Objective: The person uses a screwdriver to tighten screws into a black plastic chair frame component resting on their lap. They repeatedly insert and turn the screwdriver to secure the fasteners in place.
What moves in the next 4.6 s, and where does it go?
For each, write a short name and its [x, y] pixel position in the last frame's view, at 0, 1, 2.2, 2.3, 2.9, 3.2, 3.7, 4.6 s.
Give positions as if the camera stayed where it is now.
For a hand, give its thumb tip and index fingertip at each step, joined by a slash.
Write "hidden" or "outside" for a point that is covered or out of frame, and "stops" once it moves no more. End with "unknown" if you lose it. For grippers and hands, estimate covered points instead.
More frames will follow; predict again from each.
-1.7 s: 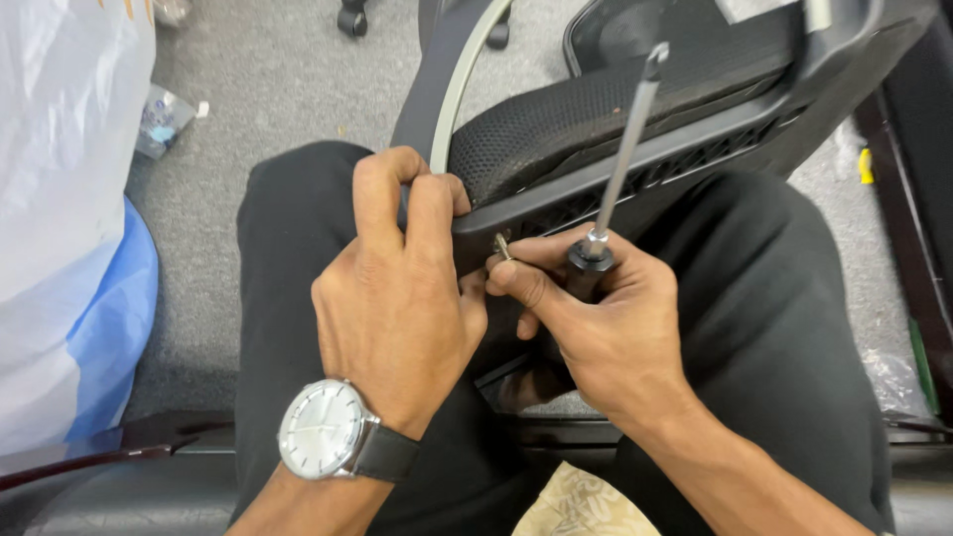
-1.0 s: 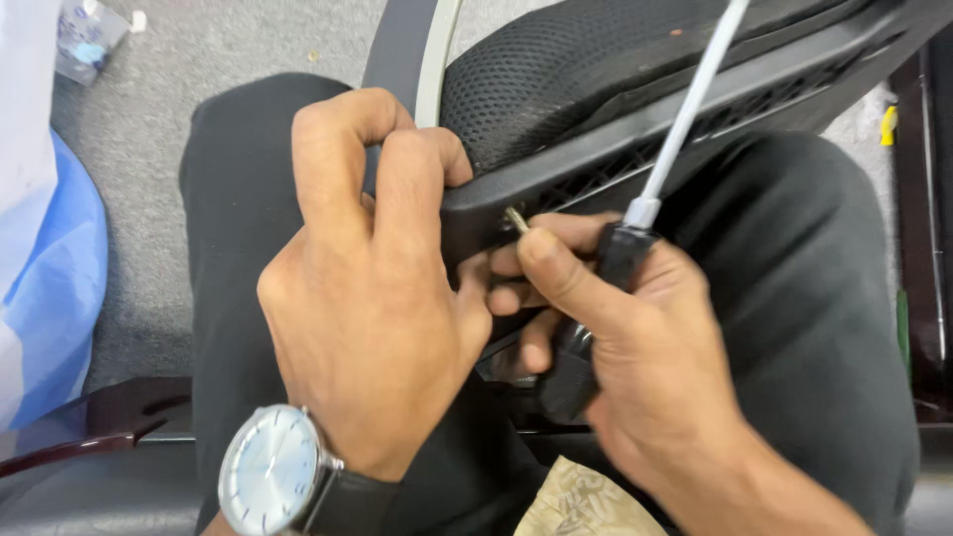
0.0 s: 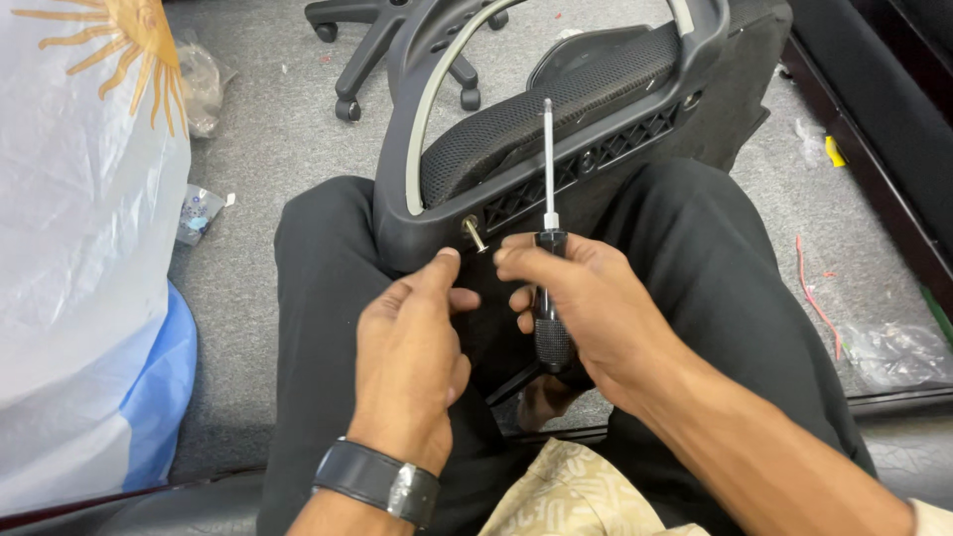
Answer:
black-handled screwdriver: [551, 232] [565, 160] [559, 166] [559, 164] [513, 157] [514, 173] [527, 174] [570, 208]
brass-colored screw: [476, 237] [491, 194] [489, 177] [486, 174] hidden hidden hidden [462, 190]
black chair seat with loop armrest: [578, 161] [579, 156] [570, 119] [570, 122] [572, 137] stops
left hand: [441, 255]/[457, 287] [434, 260]/[392, 164] [432, 208]/[410, 132] [433, 210]/[411, 131] [434, 234]/[416, 145] [434, 235]/[414, 148] [437, 231]/[417, 153] [472, 204]/[415, 141]
right hand: [495, 249]/[492, 254] [508, 173]/[508, 191] [507, 180]/[495, 184] [507, 178]/[495, 181] [463, 184]/[463, 197] [459, 200]/[462, 206] [457, 186]/[474, 215] [551, 234]/[531, 229]

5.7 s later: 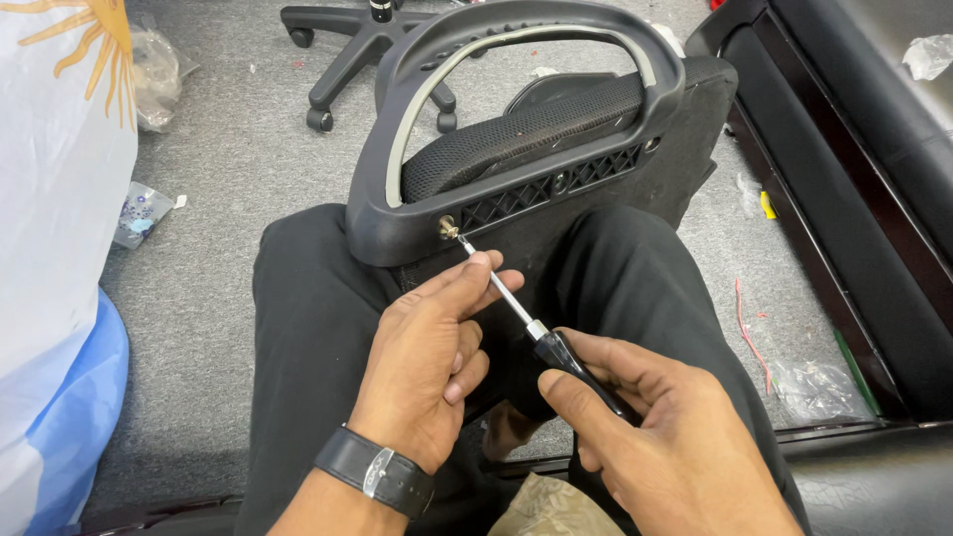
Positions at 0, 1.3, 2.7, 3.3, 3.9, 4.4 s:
black-handled screwdriver: [541, 335] [524, 328] [549, 316] [558, 326] [554, 330] [542, 325]
left hand: [473, 251]/[501, 261] [475, 263]/[510, 262] [482, 137]/[434, 162] [478, 128]/[431, 173] [482, 128]/[437, 168] [478, 118]/[431, 161]
right hand: [549, 386]/[552, 351] [575, 354]/[533, 397] [609, 342]/[585, 375] [583, 370]/[594, 341] [573, 383]/[582, 360] [584, 357]/[572, 395]

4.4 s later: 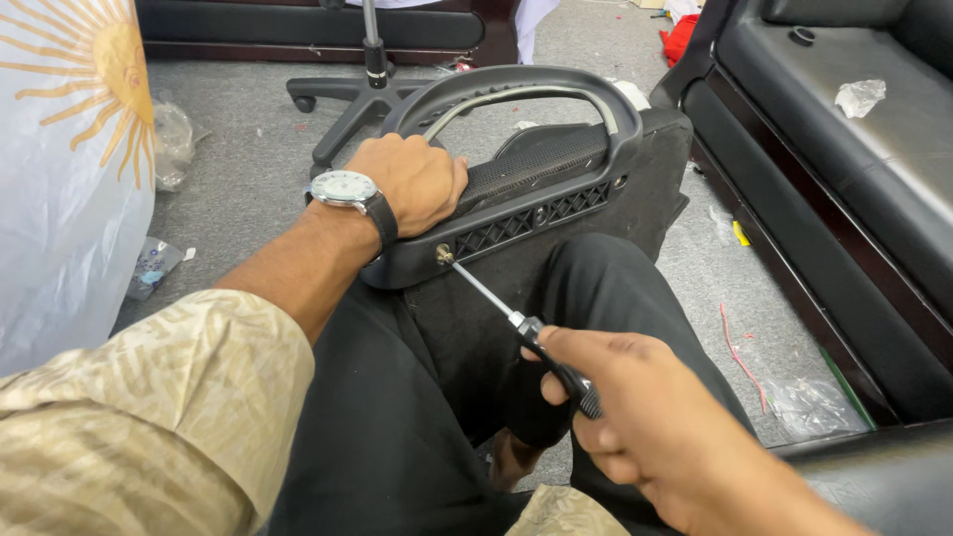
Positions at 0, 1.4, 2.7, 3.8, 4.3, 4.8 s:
black-handled screwdriver: [523, 323] [542, 331] [524, 336] [539, 334] [548, 336] [539, 332]
brass-colored screw: [447, 258] [457, 259] [447, 256] [460, 260] [461, 261] [466, 251]
left hand: [460, 159]/[422, 196] [468, 159]/[432, 199] [463, 165]/[421, 205] [472, 179]/[438, 207] [480, 203]/[434, 203] [441, 286]/[414, 222]
right hand: [559, 346]/[552, 380] [567, 382]/[579, 340] [539, 351]/[544, 357] [566, 348]/[558, 397] [555, 369]/[568, 341] [570, 357]/[560, 395]

